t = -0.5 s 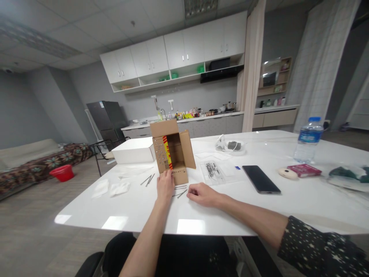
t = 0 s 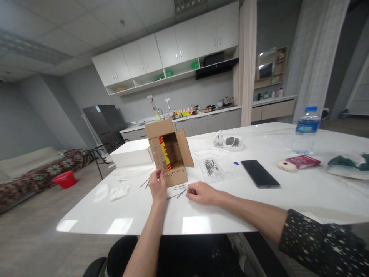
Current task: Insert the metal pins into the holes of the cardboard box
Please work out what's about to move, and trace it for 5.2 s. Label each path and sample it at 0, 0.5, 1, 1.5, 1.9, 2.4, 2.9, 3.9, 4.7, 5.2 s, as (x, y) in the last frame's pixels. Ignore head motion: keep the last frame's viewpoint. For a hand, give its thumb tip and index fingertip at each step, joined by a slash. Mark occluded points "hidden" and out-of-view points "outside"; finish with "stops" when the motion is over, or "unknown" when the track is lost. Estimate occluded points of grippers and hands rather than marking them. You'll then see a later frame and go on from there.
thin metal pin: (161, 175) (163, 175) (169, 175) hidden hidden hidden hidden (171, 172) stops
left hand: (162, 172)/(162, 170) (163, 174)/(164, 172) (168, 175)/(171, 174) (175, 182)/(177, 181) (178, 187)/(179, 187) (177, 186)/(177, 186) (176, 184)/(178, 183) (173, 176)/(174, 173) (170, 176)/(171, 174) (170, 174)/(171, 173)

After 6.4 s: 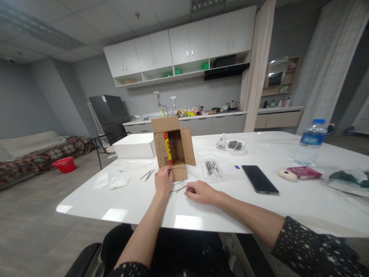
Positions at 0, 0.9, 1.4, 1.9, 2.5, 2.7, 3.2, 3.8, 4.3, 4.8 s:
left hand: (170, 171)/(171, 169) (170, 168)/(171, 167) (171, 169)/(171, 169) (172, 171)/(174, 171) (173, 174)/(175, 172) (176, 176)/(178, 175) (183, 182)/(183, 183) (183, 183)/(182, 185) (183, 182)/(182, 184) (181, 184)/(182, 184)

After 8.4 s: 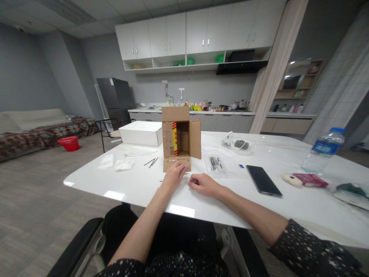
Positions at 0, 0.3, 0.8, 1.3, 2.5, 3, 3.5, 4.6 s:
thin metal pin: hidden hidden (185, 171) (183, 162) (189, 150) (186, 153) (188, 159) (187, 156)
left hand: (186, 168)/(187, 171) (186, 170)/(187, 173) (185, 171)/(186, 172) (183, 164)/(184, 165) (187, 151)/(189, 149) (186, 154)/(187, 151) (187, 159)/(190, 158) (186, 159)/(187, 154)

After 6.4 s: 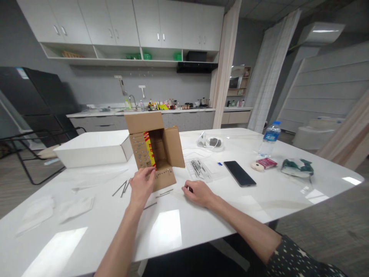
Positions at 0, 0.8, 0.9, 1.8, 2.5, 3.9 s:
thin metal pin: (163, 195) (163, 195) (163, 195) (163, 195) (162, 193) (152, 170)
left hand: (153, 172)/(155, 170) (157, 192)/(159, 193) (157, 192)/(159, 192) (162, 193)/(162, 195) (161, 191)/(162, 192) (156, 170)/(159, 169)
right hand: (184, 189)/(185, 192) (188, 185)/(189, 189) (188, 185)/(189, 189) (188, 185)/(190, 189) (188, 184)/(190, 188) (178, 181)/(180, 188)

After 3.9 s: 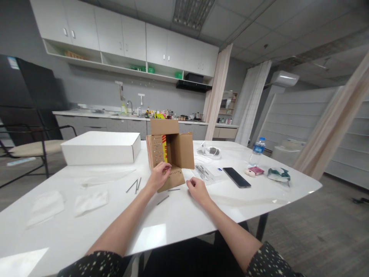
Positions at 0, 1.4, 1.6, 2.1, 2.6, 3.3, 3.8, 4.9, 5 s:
thin metal pin: (174, 190) (174, 190) (174, 190) (174, 190) (174, 190) (174, 190) hidden (170, 170) (171, 170)
left hand: (169, 168)/(171, 168) (170, 173)/(173, 173) (171, 173)/(173, 175) (173, 175)/(173, 177) (173, 177)/(174, 178) (177, 188)/(177, 190) (176, 183)/(177, 184) (170, 171)/(173, 172) (170, 172)/(173, 172)

